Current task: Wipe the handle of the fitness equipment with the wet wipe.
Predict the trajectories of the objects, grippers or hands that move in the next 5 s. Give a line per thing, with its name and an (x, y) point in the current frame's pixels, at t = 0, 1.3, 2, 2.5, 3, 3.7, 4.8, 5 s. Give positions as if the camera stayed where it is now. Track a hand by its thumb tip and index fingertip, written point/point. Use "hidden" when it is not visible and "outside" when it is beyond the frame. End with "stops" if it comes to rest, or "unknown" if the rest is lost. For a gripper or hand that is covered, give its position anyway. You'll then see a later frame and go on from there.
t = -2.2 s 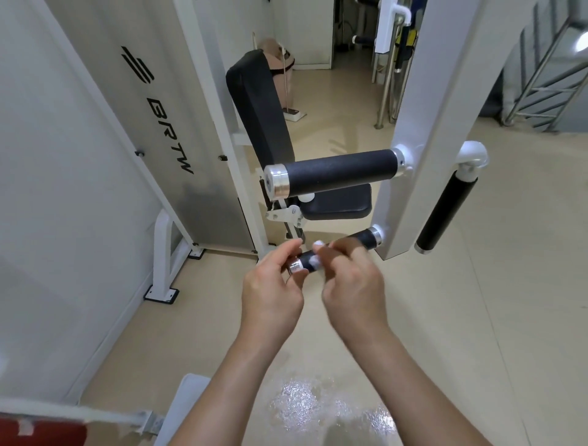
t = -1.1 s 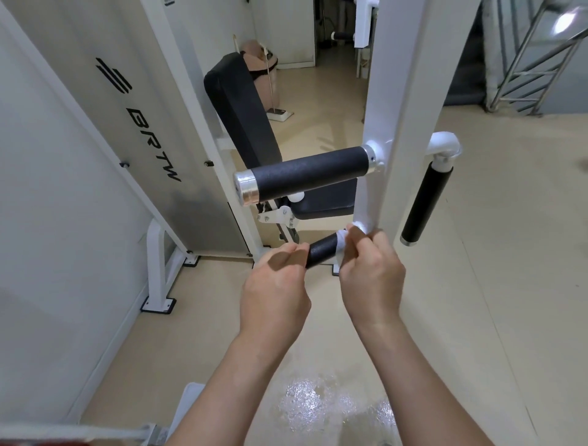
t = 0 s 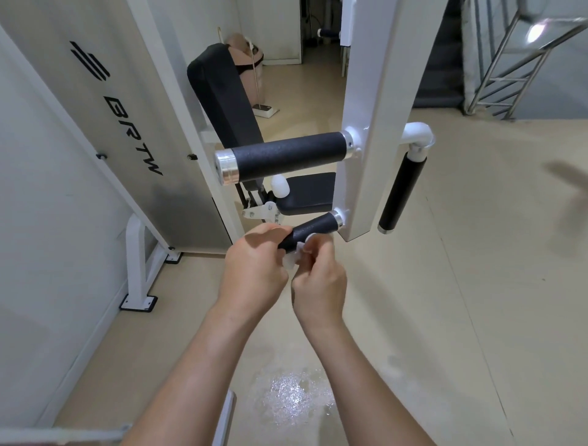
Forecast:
white wet wipe: (294, 257) hidden (314, 259) (285, 267) (255, 276) (285, 269) (236, 165) (241, 203)
left hand: (276, 250)/(294, 229) (324, 215)/(318, 236) (313, 222)/(324, 253) (265, 236)/(268, 248) (250, 260)/(260, 264) (282, 266)/(265, 274) (228, 177)/(227, 151) (225, 178)/(224, 147)
right hand: (309, 249)/(306, 243) (369, 237)/(364, 232) (369, 235)/(363, 228) (364, 226)/(358, 221) (362, 240)/(361, 219) (286, 264)/(294, 242) (238, 143)/(241, 140) (250, 185)/(254, 186)

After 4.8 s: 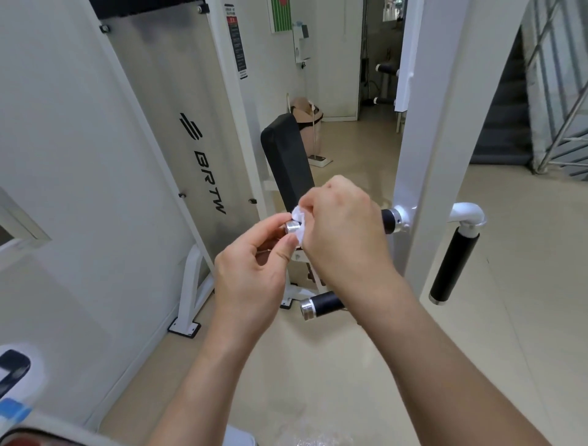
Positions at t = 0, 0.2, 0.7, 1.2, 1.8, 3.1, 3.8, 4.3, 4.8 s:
white wet wipe: (298, 225) (299, 256) (299, 240) (314, 245) (326, 221) (385, 231) (383, 237) (339, 244) (304, 242)
left hand: (291, 235)/(293, 215) (288, 235)/(291, 212) (288, 236)/(296, 213) (296, 234)/(298, 215) (297, 236)/(311, 215) (300, 236)/(309, 215) (302, 235)/(310, 211) (294, 235)/(305, 210) (280, 232)/(294, 209)
right hand: (301, 210)/(303, 207) (307, 242)/(310, 244) (303, 228)/(300, 227) (333, 249)/(323, 238) (348, 234)/(338, 231) (399, 234)/(388, 225) (374, 238)/(383, 237) (331, 252)/(337, 245) (294, 251)/(299, 242)

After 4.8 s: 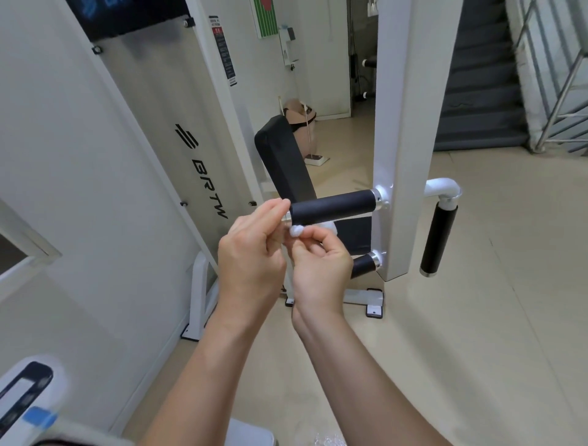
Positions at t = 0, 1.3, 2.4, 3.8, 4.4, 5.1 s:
white wet wipe: (298, 231) (571, 233) outside (474, 64) (445, 72) (417, 81)
left hand: (274, 223)/(285, 200) outside/(579, 234) outside (469, 71)/(475, 63) (448, 66)/(443, 69) (418, 82)/(416, 81)
right hand: (290, 240)/(293, 231) (557, 208)/(540, 215) outside (476, 60)/(477, 59) (440, 74)/(439, 71) (414, 80)/(416, 78)

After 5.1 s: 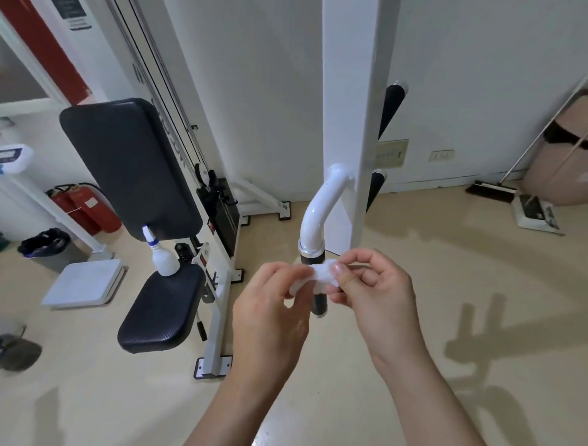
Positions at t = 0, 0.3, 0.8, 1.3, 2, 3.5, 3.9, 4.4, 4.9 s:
white wet wipe: (317, 277) (307, 264) (298, 258) (290, 252) (293, 259) (297, 269) (301, 273) (308, 272) (290, 263)
left hand: (306, 281)/(309, 273) (294, 263)/(297, 256) (310, 264)/(291, 233) (309, 250)/(296, 219) (315, 257)/(290, 242) (314, 254)/(294, 224) (322, 267)/(295, 219) (303, 278)/(298, 269) (298, 272)/(303, 253)
right hand: (336, 265)/(337, 265) (311, 267)/(312, 258) (311, 250)/(308, 251) (313, 244)/(305, 232) (309, 236)/(280, 202) (304, 241)/(288, 189) (308, 273)/(302, 249) (316, 278)/(317, 270) (308, 258)/(300, 249)

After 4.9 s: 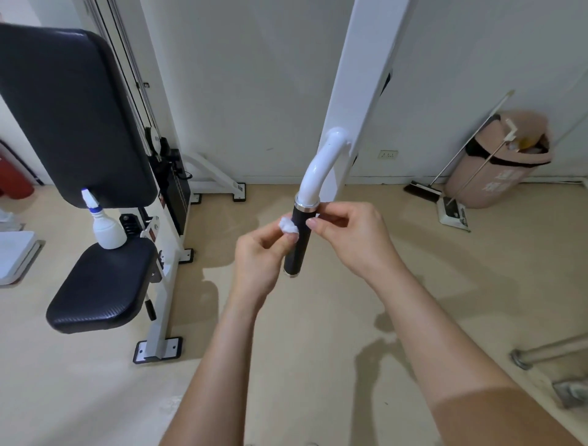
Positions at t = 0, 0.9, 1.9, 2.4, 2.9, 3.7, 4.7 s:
white wet wipe: (288, 225) (292, 233) (322, 240) (301, 259) (292, 245) (296, 249) (299, 263)
left hand: (296, 234)/(303, 217) (301, 236)/(300, 216) (309, 232)/(306, 225) (297, 227)/(292, 222) (302, 270)/(299, 257) (297, 249)/(301, 228) (304, 267)/(305, 250)
right hand: (312, 219)/(304, 211) (311, 220)/(301, 209) (333, 238)/(321, 238) (300, 255)/(308, 258) (301, 238)/(297, 252) (317, 238)/(313, 220) (297, 263)/(308, 241)

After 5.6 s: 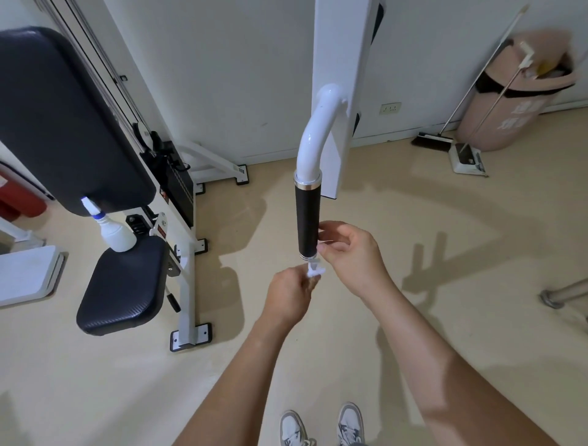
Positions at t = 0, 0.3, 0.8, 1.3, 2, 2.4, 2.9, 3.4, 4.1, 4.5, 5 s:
white wet wipe: (314, 268) (323, 259) (310, 235) (313, 250) (448, 207) (585, 170) (534, 183) (436, 139) (371, 133) (333, 147) (331, 143)
left hand: (314, 272)/(308, 286) (300, 284)/(309, 248) (289, 250)/(300, 220) (294, 234)/(290, 226) (426, 214)/(430, 221) outside/(560, 193) (520, 165)/(526, 140) (423, 146)/(429, 135) (386, 149)/(377, 122) (368, 120)/(352, 88) (328, 133)/(297, 84)
right hand: (320, 245)/(316, 228) (322, 266)/(320, 267) (317, 239)/(305, 236) (320, 254)/(312, 256) (461, 199)/(467, 188) (584, 140)/outside (514, 171)/(501, 171) (424, 119)/(433, 120) (367, 127)/(359, 126) (332, 140)/(327, 145) (337, 137)/(318, 139)

